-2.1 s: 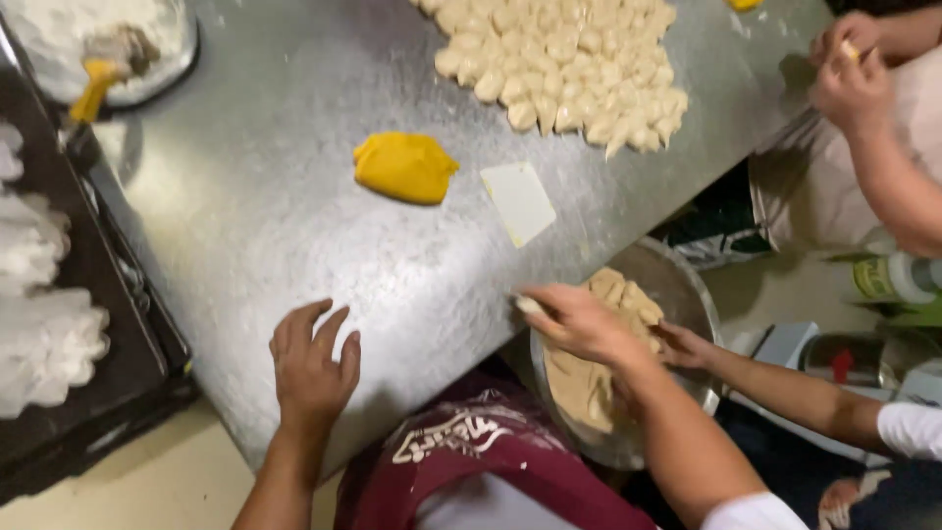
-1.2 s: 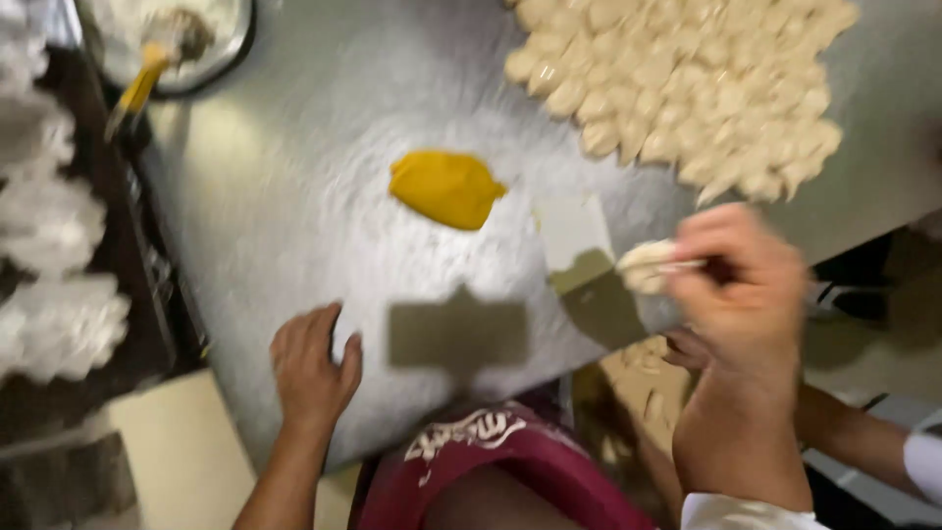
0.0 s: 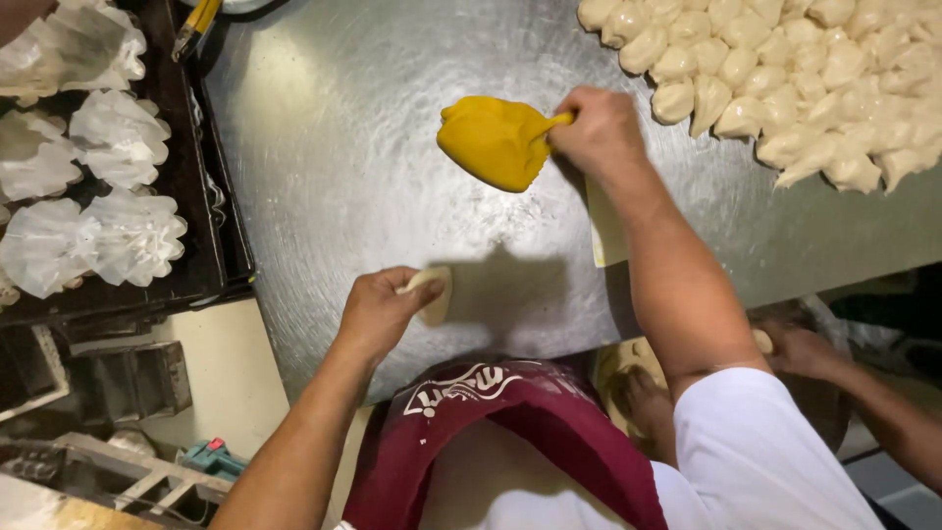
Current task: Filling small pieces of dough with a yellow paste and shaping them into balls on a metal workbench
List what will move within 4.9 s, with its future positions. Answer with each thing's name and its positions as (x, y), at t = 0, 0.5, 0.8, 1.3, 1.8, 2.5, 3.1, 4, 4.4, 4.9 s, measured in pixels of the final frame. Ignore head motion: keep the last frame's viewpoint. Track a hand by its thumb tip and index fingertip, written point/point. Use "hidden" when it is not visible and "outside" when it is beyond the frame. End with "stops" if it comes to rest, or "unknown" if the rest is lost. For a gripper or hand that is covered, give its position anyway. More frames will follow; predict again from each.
small piece of pale dough: (433, 293) (468, 282) (494, 281) (554, 267) (534, 252) (543, 257) (546, 267) (529, 291) (500, 267) (503, 249)
small bit of yellow paste: (561, 119) (479, 275) (502, 275) hidden hidden hidden hidden hidden hidden hidden
left hand: (440, 285)/(439, 286) (462, 276)/(482, 255) (507, 286)/(501, 254) (544, 270)/(542, 252) (552, 326)/(553, 272) (509, 329)/(524, 295) (550, 250)/(562, 218) (510, 329)/(523, 290) (472, 328)/(478, 311) (422, 322)/(424, 307)
right hand: (560, 137)/(557, 123) (499, 285)/(480, 240) (525, 281)/(520, 267) (567, 269)/(555, 255) (555, 249)/(544, 216) (512, 328)/(529, 293) (570, 248)/(572, 235) (538, 320)/(530, 298) (503, 277)/(512, 263) (493, 208)/(538, 156)

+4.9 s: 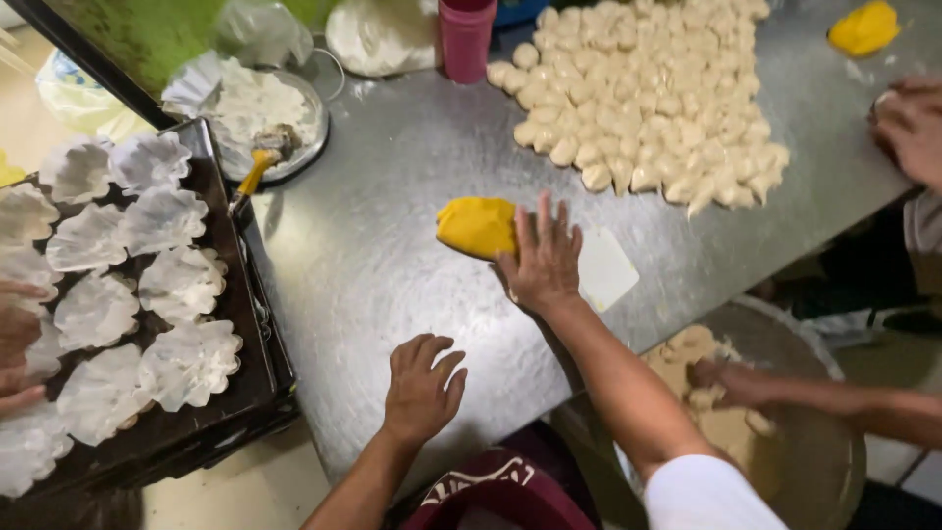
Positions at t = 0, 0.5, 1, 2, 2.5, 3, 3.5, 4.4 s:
small piece of pale dough: (512, 291) (669, 384) hidden hidden hidden hidden hidden hidden
small piece of pale dough: hidden hidden (635, 68) (538, 339) (470, 310) (514, 320) (542, 298) (525, 313)
small bit of yellow paste: hidden hidden hidden hidden (537, 192) (518, 316) (542, 294) hidden
left hand: (460, 371)/(459, 356) (459, 351)/(458, 333) (460, 340)/(458, 328) (526, 347)/(508, 317) (472, 306)/(465, 303) (516, 318)/(508, 298) (546, 310)/(537, 285) (570, 376)/(557, 326)
right hand: (495, 265)/(519, 220) (670, 261)/(669, 248) (643, 65)/(637, 64) (511, 210)/(506, 188) (542, 197)/(531, 178) (528, 296)/(520, 289) (557, 296)/(552, 282) (491, 275)/(492, 239)

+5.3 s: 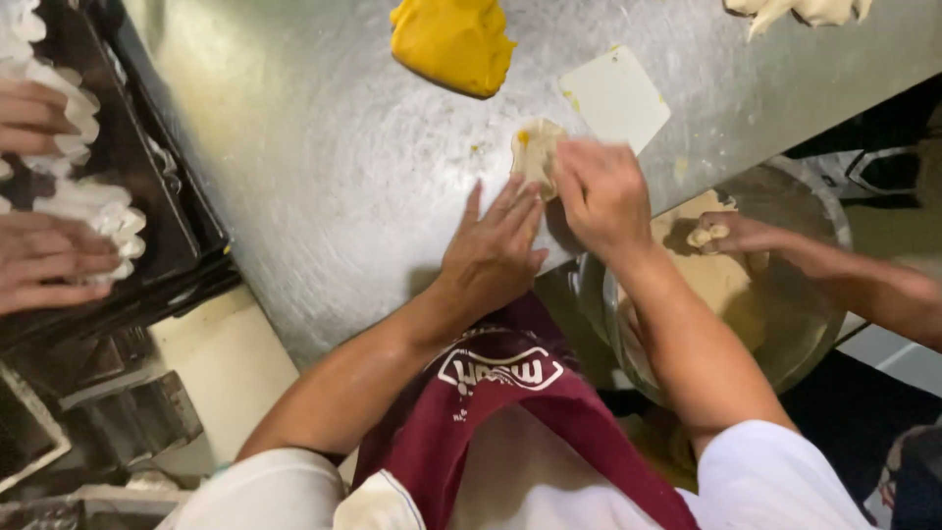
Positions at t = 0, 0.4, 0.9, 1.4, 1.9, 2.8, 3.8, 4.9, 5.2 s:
large lump of yellow paste: (452, 44) (452, 44) (452, 44) (452, 44) (452, 44) (452, 44) (470, 79) (449, 98) (453, 94)
small piece of pale dough: (536, 158) (532, 155) (538, 135) (550, 152) (546, 165) (498, 240) hidden hidden hidden
small piece of pale dough: hidden hidden hidden hidden hidden hidden hidden (529, 225) (495, 215)
left hand: (544, 257)/(540, 204) (556, 255)/(557, 195) (538, 224)/(541, 165) (540, 174)/(540, 144) (539, 186)/(534, 133) (452, 204)/(422, 147) (512, 134)/(496, 68) (520, 226)/(502, 189) (489, 226)/(483, 187)
right hand: (550, 165)/(555, 182) (493, 77)/(518, 83) (527, 232)/(541, 189) (562, 141)/(559, 122) (560, 153)/(549, 149) (473, 240)/(503, 186) outside (516, 104)/(503, 95) (491, 77)/(476, 46)

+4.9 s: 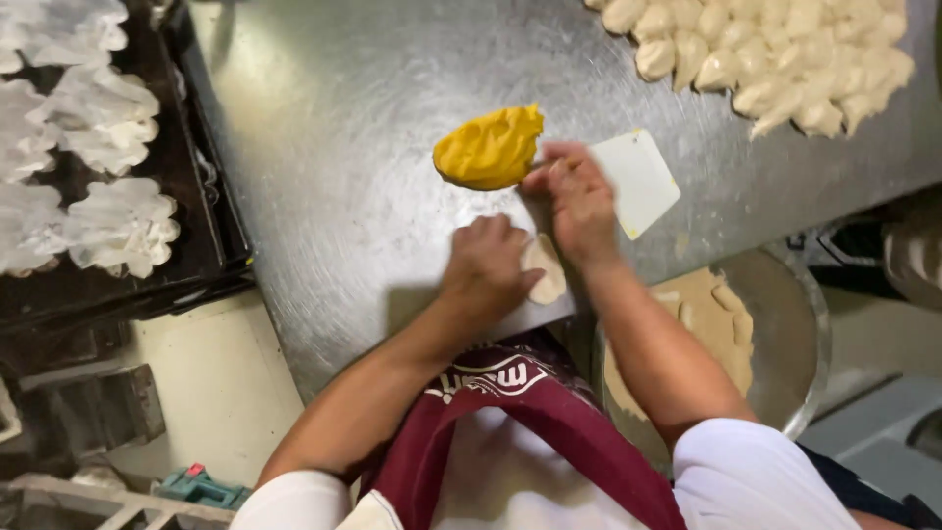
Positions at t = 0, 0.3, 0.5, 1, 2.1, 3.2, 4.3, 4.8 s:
small piece of pale dough: (543, 271) (489, 275) (454, 273) (526, 214) (534, 218) (534, 214) (547, 216) (559, 264)
small bit of yellow paste: hidden hidden (561, 75) (531, 205) hidden hidden hidden hidden
left hand: (534, 271)/(522, 234) (506, 268)/(505, 229) (482, 239)/(475, 229) (526, 199)/(529, 181) (571, 259)/(582, 207) (530, 302)/(542, 262) (531, 302)/(539, 265) (470, 288)/(470, 268)
right hand: (550, 163)/(538, 153) (527, 133)/(517, 103) (556, 85)/(549, 70) (568, 202)/(556, 162) (576, 201)/(564, 166) (534, 302)/(551, 264) (547, 283)/(542, 274) (486, 297)/(523, 250)

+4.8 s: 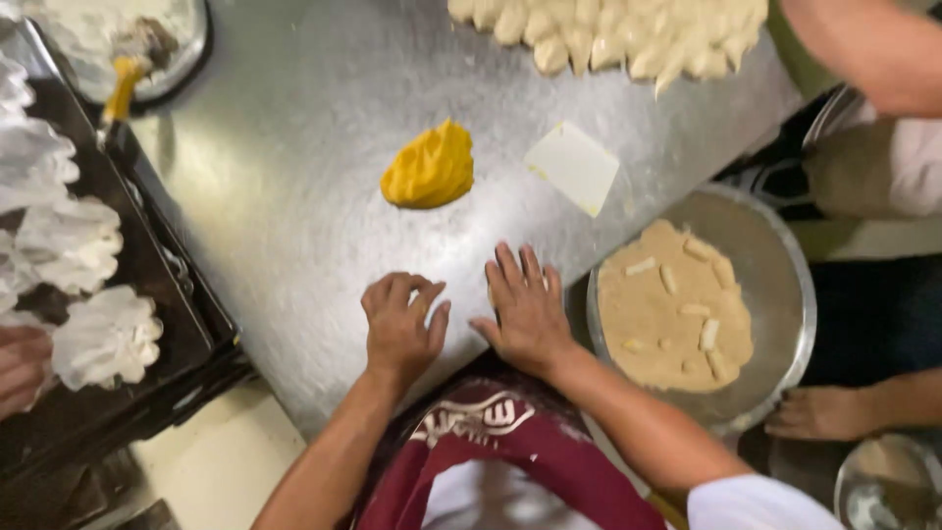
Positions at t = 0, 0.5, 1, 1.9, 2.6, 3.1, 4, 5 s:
white plastic dough scraper: (573, 168) (573, 168) (573, 168) (573, 168) (593, 141) (603, 131) stops
small piece of pale dough: (536, 268) (561, 309) (640, 290) stops
small piece of pale dough: hidden hidden (544, 35) (507, 263) (462, 282) (455, 259) (441, 214) (533, 195)
small scrap of pale dough: hidden hidden hidden (519, 193) (578, 135) (418, 263) stops
left hand: (449, 301)/(444, 283) (450, 293)/(443, 272) (444, 257)/(441, 243) (523, 325)/(507, 261) (450, 288)/(450, 298) (455, 291)/(448, 310) (446, 215)/(446, 207) (529, 201)/(524, 184)
right hand: (467, 304)/(487, 252) (562, 300)/(554, 272) (556, 40)/(553, 30) (534, 230)/(536, 205) (584, 134)/(577, 115) (462, 213)/(462, 183) (491, 127)/(484, 108) (542, 193)/(534, 182)

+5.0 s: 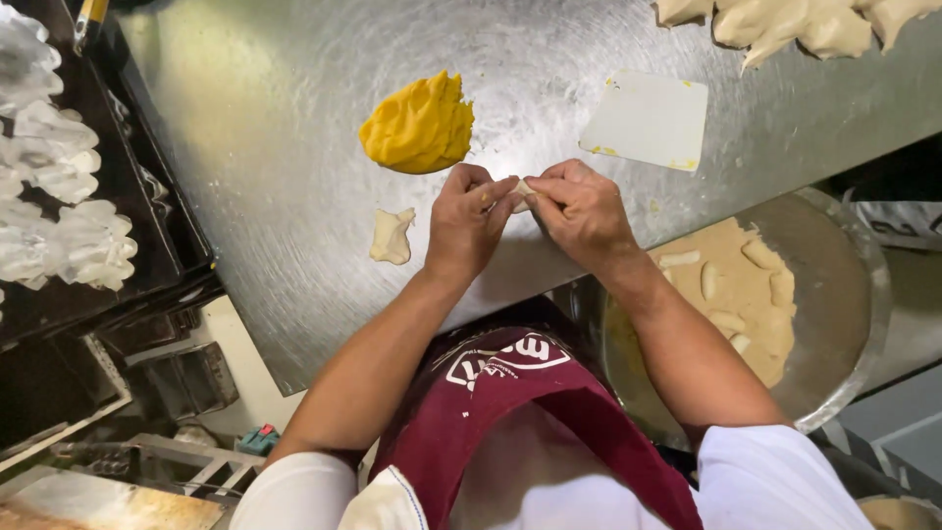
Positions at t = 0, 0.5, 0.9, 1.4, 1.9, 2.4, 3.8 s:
small piece of pale dough: (521, 194) (495, 191) (493, 191) (509, 188) (502, 218) (487, 218) hidden
left hand: (518, 198)/(516, 177) (518, 258)/(510, 210) (512, 286)/(509, 229) (501, 244)/(493, 223) (491, 229)/(496, 206) (488, 265)/(489, 236) (410, 250)/(409, 241)
right hand: (530, 195)/(522, 182) (517, 171)/(494, 153) (457, 103)/(461, 51) (516, 246)/(521, 223) (510, 215)/(508, 207) (504, 205)/(503, 190) (388, 241)/(382, 212)

